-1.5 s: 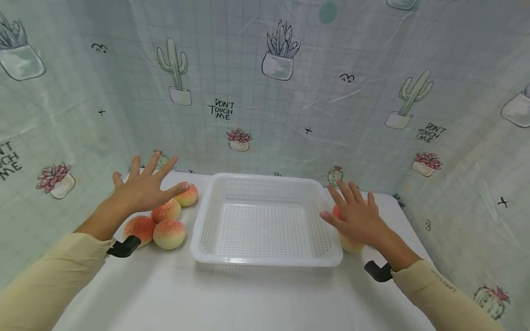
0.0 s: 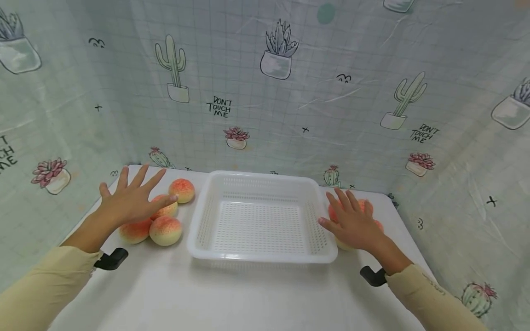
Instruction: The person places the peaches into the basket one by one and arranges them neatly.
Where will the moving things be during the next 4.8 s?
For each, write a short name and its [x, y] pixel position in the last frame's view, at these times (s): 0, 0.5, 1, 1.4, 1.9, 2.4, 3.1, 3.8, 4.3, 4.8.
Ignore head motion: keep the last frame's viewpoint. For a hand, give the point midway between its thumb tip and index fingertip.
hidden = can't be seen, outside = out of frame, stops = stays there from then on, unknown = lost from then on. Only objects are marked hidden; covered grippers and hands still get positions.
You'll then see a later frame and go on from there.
left hand: [166, 183] [162, 189] [152, 196] [146, 203] [135, 212] [133, 216] [135, 222] [132, 226] [128, 225] [130, 218]

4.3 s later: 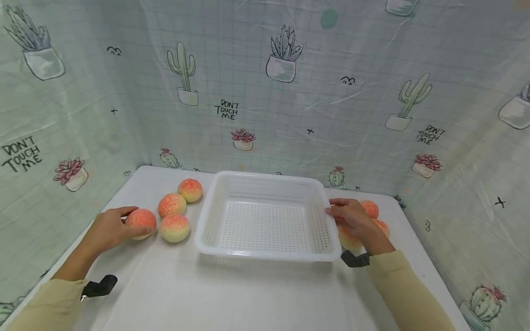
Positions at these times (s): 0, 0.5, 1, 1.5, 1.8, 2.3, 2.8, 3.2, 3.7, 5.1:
red and yellow peach: [141, 223] [141, 217] [145, 210] [155, 203] [160, 198] [165, 193] [175, 188] [182, 186] [188, 186] [211, 180]
left hand: [140, 221] [142, 214] [147, 207] [157, 200] [160, 195] [168, 191] [177, 186] [183, 184] [189, 185] [213, 179]

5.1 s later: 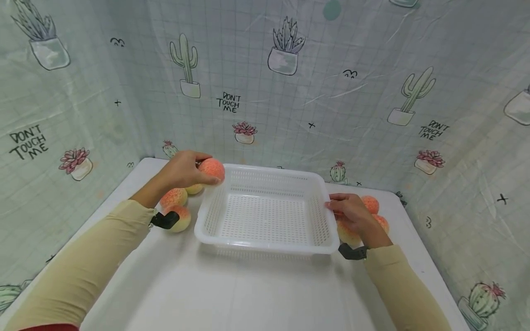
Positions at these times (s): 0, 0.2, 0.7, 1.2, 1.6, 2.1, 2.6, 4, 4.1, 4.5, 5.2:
red and yellow peach: [211, 171] [214, 171] [222, 170] [236, 170] [245, 170] [254, 172] [261, 173] [280, 180] [281, 181] [287, 183] [294, 187]
left hand: [214, 171] [216, 170] [225, 170] [238, 169] [249, 172] [256, 173] [264, 175] [283, 182] [284, 183] [290, 185] [296, 189]

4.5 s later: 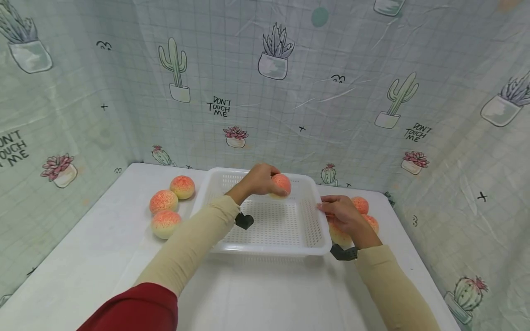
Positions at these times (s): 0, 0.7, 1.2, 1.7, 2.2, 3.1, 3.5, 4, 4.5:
red and yellow peach: [279, 186] [286, 190] [288, 193] [290, 194] [290, 197] [290, 198] [290, 200] stops
left hand: [282, 188] [289, 191] [291, 194] [293, 196] [293, 198] [293, 201] [293, 203] stops

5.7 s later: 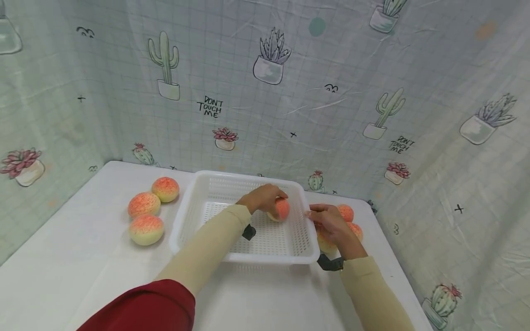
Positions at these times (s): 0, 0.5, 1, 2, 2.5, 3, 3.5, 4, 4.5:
left hand: [282, 208] [278, 204] [266, 188] [191, 173] [163, 176] [141, 182] [136, 192] [141, 196] [141, 199]

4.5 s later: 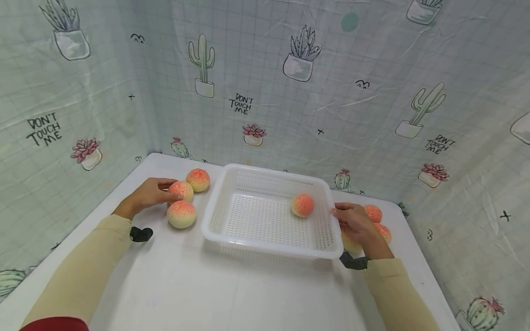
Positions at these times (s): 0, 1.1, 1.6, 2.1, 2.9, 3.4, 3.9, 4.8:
yellow peach with orange blush: [181, 192] [174, 187] [171, 181] [177, 174] [196, 167] [210, 164] [224, 164] [244, 170]
left hand: [177, 189] [172, 183] [170, 176] [174, 170] [195, 163] [209, 160] [223, 161] [244, 166]

